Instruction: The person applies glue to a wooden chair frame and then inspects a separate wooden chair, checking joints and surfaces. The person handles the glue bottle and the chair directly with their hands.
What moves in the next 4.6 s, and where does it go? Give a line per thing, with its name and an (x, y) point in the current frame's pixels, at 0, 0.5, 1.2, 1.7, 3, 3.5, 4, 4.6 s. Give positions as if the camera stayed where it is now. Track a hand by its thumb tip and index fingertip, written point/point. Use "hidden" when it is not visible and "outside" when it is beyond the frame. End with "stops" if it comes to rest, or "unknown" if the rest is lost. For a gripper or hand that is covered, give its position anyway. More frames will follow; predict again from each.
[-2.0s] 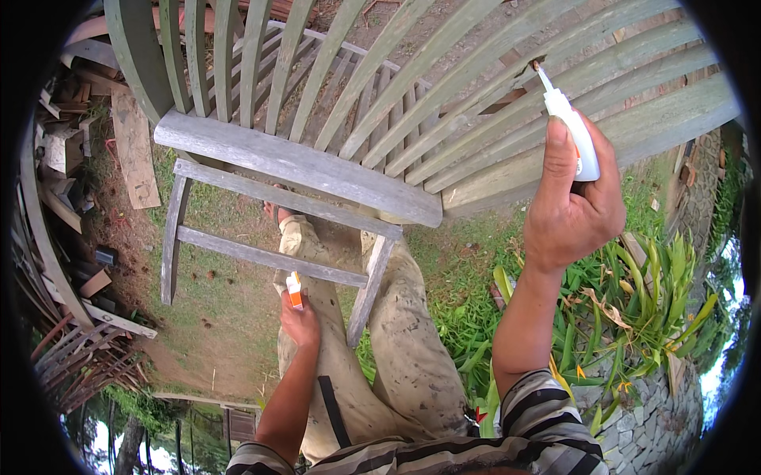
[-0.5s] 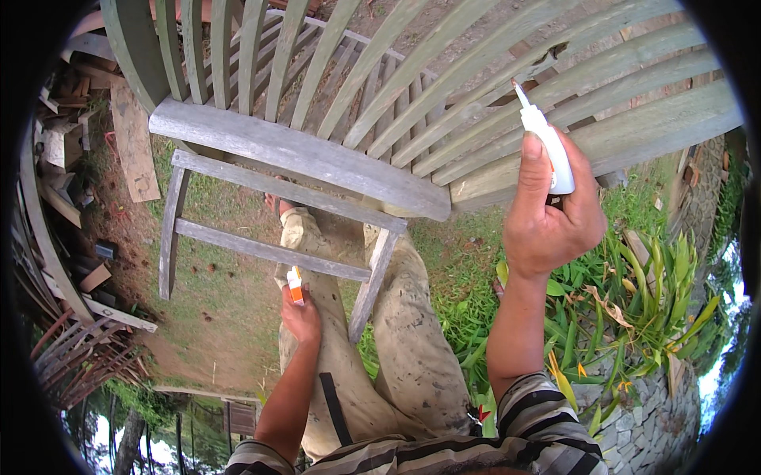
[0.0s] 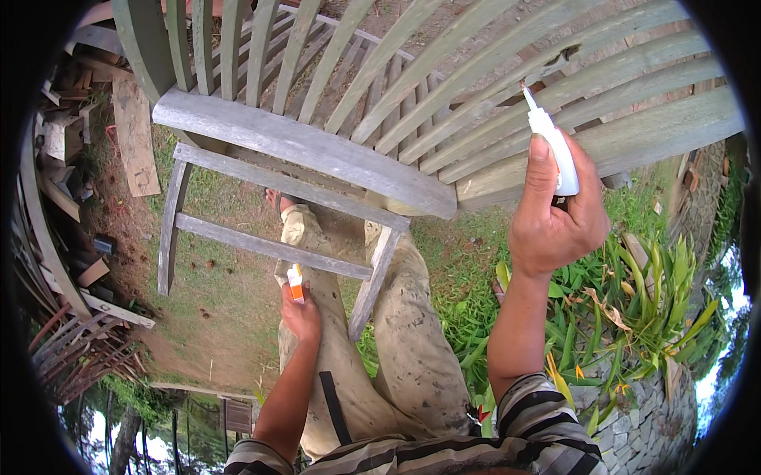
white glue bottle: (553, 150) (546, 153) (536, 157) (529, 159) (539, 156) (582, 156) (580, 127) (584, 127)

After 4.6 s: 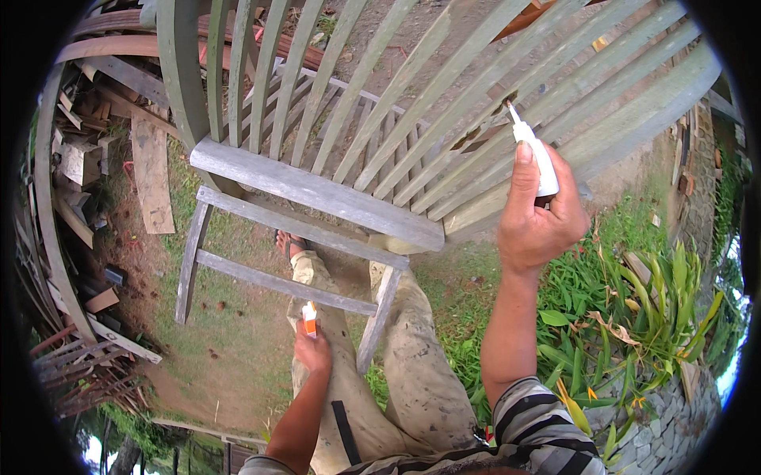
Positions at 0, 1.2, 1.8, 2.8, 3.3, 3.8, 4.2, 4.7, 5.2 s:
white glue bottle: (535, 157) (540, 154) (531, 193) (328, 289) (326, 315) (297, 380) (270, 386) (256, 381) (247, 382)
small orange glue box: (310, 321) (312, 321) (313, 318) (293, 322) (282, 328) (243, 363) (225, 375) (197, 370) (216, 372)
left hand: (317, 322)/(310, 326) (319, 324)/(311, 327) (317, 326)/(309, 320) (293, 336)/(287, 326) (277, 341)/(273, 329) (264, 367)/(263, 359) (256, 388)/(256, 375) (228, 386)/(229, 369) (240, 382)/(239, 375)
right hand: (522, 146)/(534, 140) (526, 142)/(536, 139) (528, 198)/(531, 179) (319, 294)/(331, 273) (317, 318)/(328, 297) (290, 383)/(293, 372) (264, 389)/(268, 377) (246, 384)/(253, 371) (241, 385)/(248, 371)

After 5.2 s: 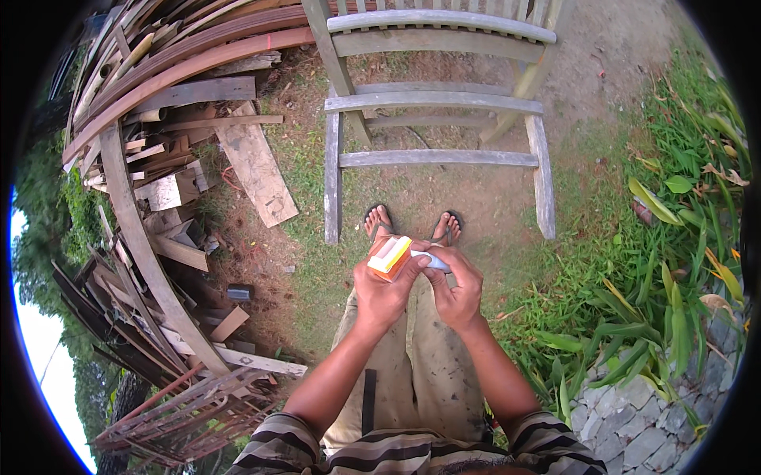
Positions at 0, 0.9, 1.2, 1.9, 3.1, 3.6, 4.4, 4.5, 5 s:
white glue bottle: (433, 261) (427, 276) (421, 283) (380, 279) (422, 437) outside outside outside hidden
small orange glue box: (390, 258) (375, 266) (370, 272) (311, 268) (386, 432) outside outside stops
left hand: (425, 259)/(422, 250) (412, 267)/(412, 261) (408, 275)/(408, 268) (360, 277)/(362, 263) (389, 439)/(389, 429) outside outside outside outside
right hand: (426, 266)/(431, 248) (421, 282)/(424, 266) (412, 288)/(414, 277) (374, 285)/(377, 271) (417, 439)/(427, 435) outside outside outside outside

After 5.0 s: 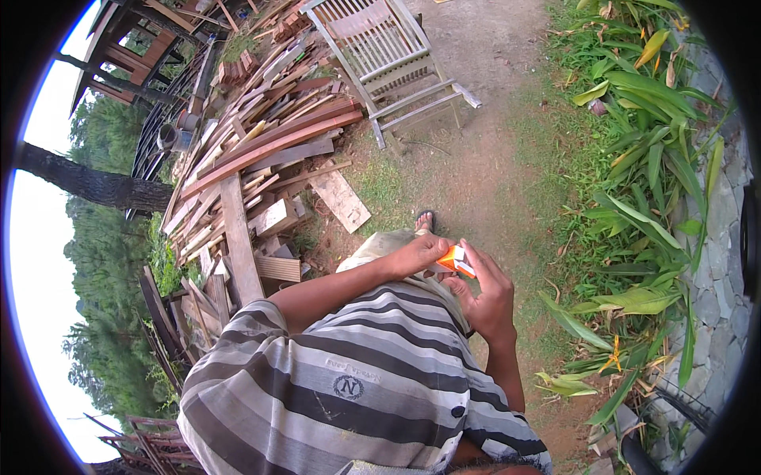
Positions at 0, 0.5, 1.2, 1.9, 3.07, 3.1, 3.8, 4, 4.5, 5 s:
small orange glue box: (458, 261) (415, 243) (252, 240) (229, 249) (229, 245) (229, 245) (235, 228) (247, 221) (253, 231) (274, 217)
left hand: (445, 244)/(462, 262) (412, 244)/(430, 248) (255, 242)/(273, 232) (230, 251)/(253, 242) (233, 248)/(253, 238) (232, 248)/(253, 237) (232, 233)/(250, 220) (245, 226)/(252, 217) (260, 228)/(254, 230) (280, 218)/(275, 217)
right hand: (449, 277)/(467, 239) (418, 248)/(424, 224) (248, 237)/(243, 227) (218, 250)/(216, 242) (229, 244)/(226, 236) (230, 244)/(226, 235) (237, 237)/(225, 219) (243, 219)/(231, 201) (352, 207)/(356, 199) (374, 247)/(384, 248)

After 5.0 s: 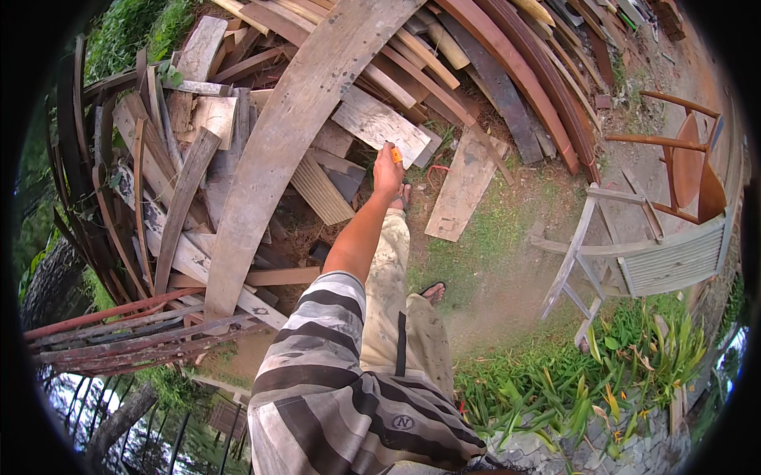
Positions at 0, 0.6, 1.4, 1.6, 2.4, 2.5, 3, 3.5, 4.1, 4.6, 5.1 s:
small orange glue box: (396, 156) (395, 147) (419, 156) stops
gray slatted wooden chair: (642, 259) (642, 259) (642, 259) (642, 259) (642, 259) (642, 259) (642, 259) (642, 259) (642, 259) (642, 259) (677, 253)
left hand: (398, 162)/(393, 148) (399, 160)/(388, 136) (402, 206)/(390, 181) (464, 246)/(461, 229) (574, 314)/(574, 309) (577, 310)/(577, 305) (593, 299)/(590, 300) (583, 331)/(581, 330) (634, 321)/(632, 319) (672, 291)/(672, 287) (722, 261)/(724, 252)
right hand: (458, 407)/(458, 401) (458, 408)/(456, 403) (429, 375)/(428, 371) (443, 388)/(439, 385) (478, 380)/(476, 379) (487, 379)/(485, 378) (563, 376)/(561, 373) (596, 349)/(595, 346) (612, 341)/(611, 339) (646, 312)/(645, 311) (666, 286)/(664, 285)

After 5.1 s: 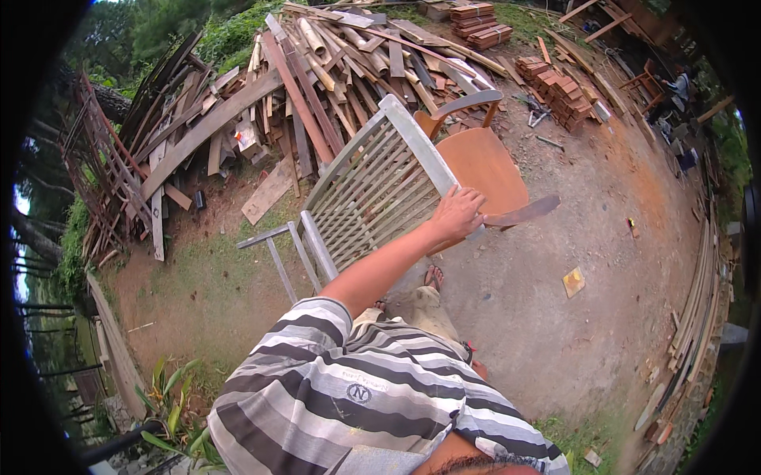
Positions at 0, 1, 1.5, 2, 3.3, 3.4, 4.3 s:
gray slatted wooden chair: (363, 208) (354, 228) (318, 240) (288, 255) (215, 312) (218, 313) (209, 319)
left hand: (484, 214)/(482, 199) (471, 207)/(458, 214) (387, 224)/(378, 191) (258, 289)/(231, 284) (151, 370)/(142, 371) (157, 369)/(149, 369) (305, 284)/(299, 280)
right hand: (468, 360)/(467, 361) (459, 232)/(454, 224) (406, 281)/(385, 255) (399, 289)/(382, 281) (497, 317)/(504, 305) (498, 320)/(505, 308) (481, 325)/(486, 318)

